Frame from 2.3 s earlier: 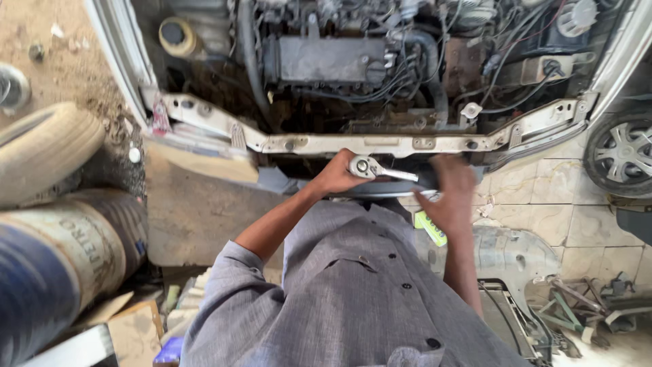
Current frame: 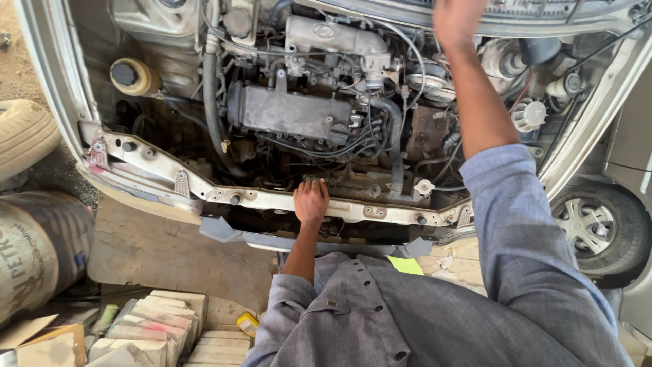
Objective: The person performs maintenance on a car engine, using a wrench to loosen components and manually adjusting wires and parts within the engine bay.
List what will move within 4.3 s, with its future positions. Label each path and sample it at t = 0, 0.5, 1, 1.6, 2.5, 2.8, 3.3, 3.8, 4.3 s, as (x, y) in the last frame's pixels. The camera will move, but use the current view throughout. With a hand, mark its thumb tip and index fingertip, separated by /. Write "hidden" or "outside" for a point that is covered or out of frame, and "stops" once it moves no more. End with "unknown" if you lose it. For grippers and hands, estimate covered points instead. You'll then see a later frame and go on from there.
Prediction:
T-handle socket wrench: hidden hidden (589, 30) (384, 179) (325, 155) (319, 148) (322, 136) (324, 146) (319, 144)
left hand: (322, 179)/(318, 187) (319, 172)/(316, 181) (316, 175)/(313, 184) (322, 170)/(315, 175) (310, 180)/(301, 179) stops

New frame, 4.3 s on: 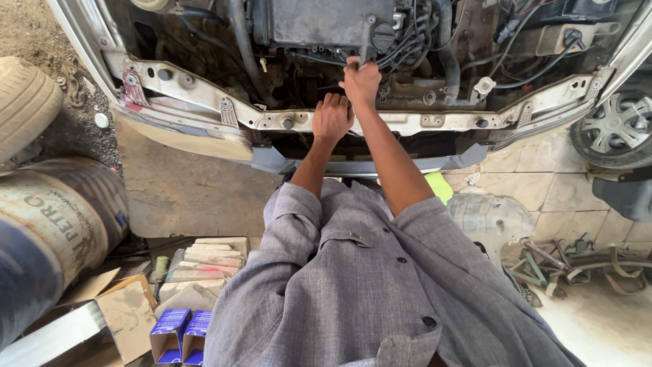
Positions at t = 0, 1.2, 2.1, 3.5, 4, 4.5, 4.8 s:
T-handle socket wrench: (363, 57) (353, 59) (343, 48) (325, 48) (318, 56) (325, 52) (316, 49)
left hand: (351, 105)/(342, 107) (360, 66)/(350, 54) (353, 65)/(354, 58) (328, 58)/(323, 58) (308, 68)/(273, 47) (324, 66)/(321, 70) (310, 65)/(291, 45)
right hand: (354, 61)/(348, 60) (363, 69)/(368, 62) (351, 63)/(345, 47) (327, 37)/(338, 28) (332, 60)/(319, 46) (321, 41)/(335, 14) (328, 50)/(315, 39)

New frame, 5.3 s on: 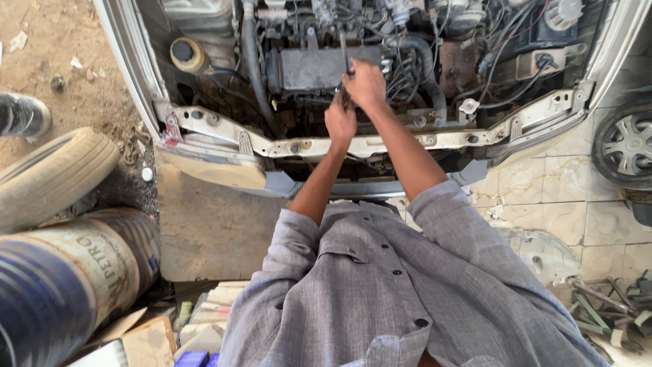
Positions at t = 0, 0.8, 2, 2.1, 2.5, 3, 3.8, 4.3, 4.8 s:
T-handle socket wrench: (345, 77) (344, 89) (353, 82) (350, 92) (341, 100) (355, 102) (369, 86) (358, 69) (333, 86)
left hand: (350, 97)/(345, 87) (347, 98)/(339, 90) (357, 112)/(350, 108) (364, 120)/(356, 120) (347, 119)/(327, 103) (349, 129)/(350, 125) (278, 127)/(268, 118) stops
right hand: (345, 76)/(350, 63) (351, 85)/(344, 75) (347, 87)/(356, 66) (351, 92)/(345, 77) (350, 97)/(343, 92) (365, 84)/(358, 80) (381, 80)/(379, 77) (356, 74)/(367, 73) (329, 90)/(339, 91)

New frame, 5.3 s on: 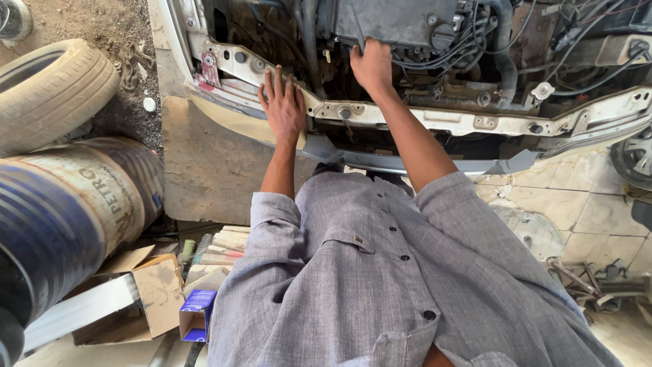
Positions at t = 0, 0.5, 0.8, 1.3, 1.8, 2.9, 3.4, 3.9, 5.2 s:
T-handle socket wrench: (362, 43) (344, 36) (346, 34) (340, 33) (338, 30) (340, 36) (339, 39) (339, 36) (333, 50)
left hand: (296, 87)/(289, 75) (297, 88)/(289, 75) (298, 86)/(290, 72) (297, 90)/(290, 75) (313, 61)/(310, 34) (338, 25)/(334, 14) (337, 25)/(331, 16) (335, 25)/(332, 15) (330, 55)/(326, 35)
right hand: (355, 47)/(362, 53) (338, 40)/(342, 44) (343, 42)/(344, 41) (342, 48)/(340, 41) (342, 51)/(339, 41) (343, 54)/(342, 50) (344, 55)/(341, 51) (335, 46)/(345, 32) (330, 62)/(337, 52)

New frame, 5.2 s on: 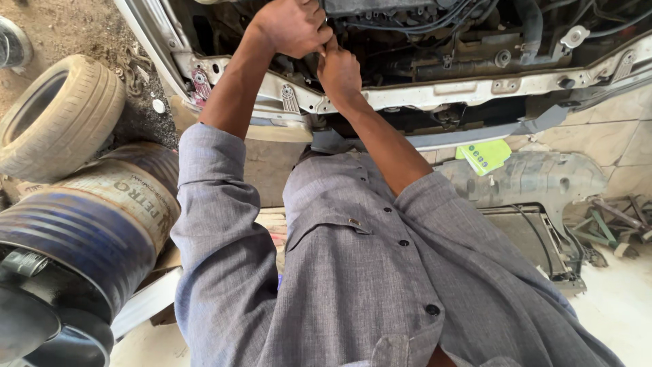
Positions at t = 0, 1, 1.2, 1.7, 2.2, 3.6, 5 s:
T-handle socket wrench: (324, 43) (326, 45) (327, 45) (327, 35) (327, 40) (335, 22) (339, 34)
left hand: (320, 51)/(313, 30) (323, 45)/(313, 29) (325, 46)/(314, 30) (329, 40)/(313, 26) (332, 41)/(327, 51) (350, 48)/(337, 49) (346, 53)/(343, 63)
right hand: (324, 54)/(329, 41) (328, 54)/(331, 41) (328, 55)/(331, 41) (334, 52)/(331, 36) (336, 39)/(319, 21) (337, 30)/(334, 12) (331, 22)/outside

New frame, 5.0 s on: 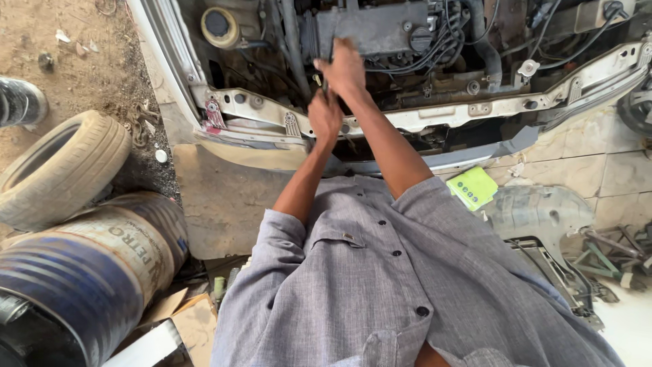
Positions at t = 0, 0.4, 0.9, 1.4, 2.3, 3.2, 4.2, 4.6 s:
T-handle socket wrench: (328, 73) (328, 85) (329, 71) (320, 84) (324, 70) (330, 70) (334, 73) (329, 77)
left hand: (335, 89)/(333, 98) (344, 105)/(323, 90) (323, 80)/(313, 67) (323, 91)/(310, 78) (321, 78)/(315, 86) (328, 84)/(322, 82) (338, 87)/(331, 86) (332, 93)/(320, 77)
right hand: (321, 63)/(330, 44) (337, 76)/(331, 76) (326, 65)/(350, 48) (329, 82)/(320, 77) (333, 67)/(328, 48) (339, 67)/(350, 45) (336, 70)/(362, 47) (340, 82)/(331, 65)

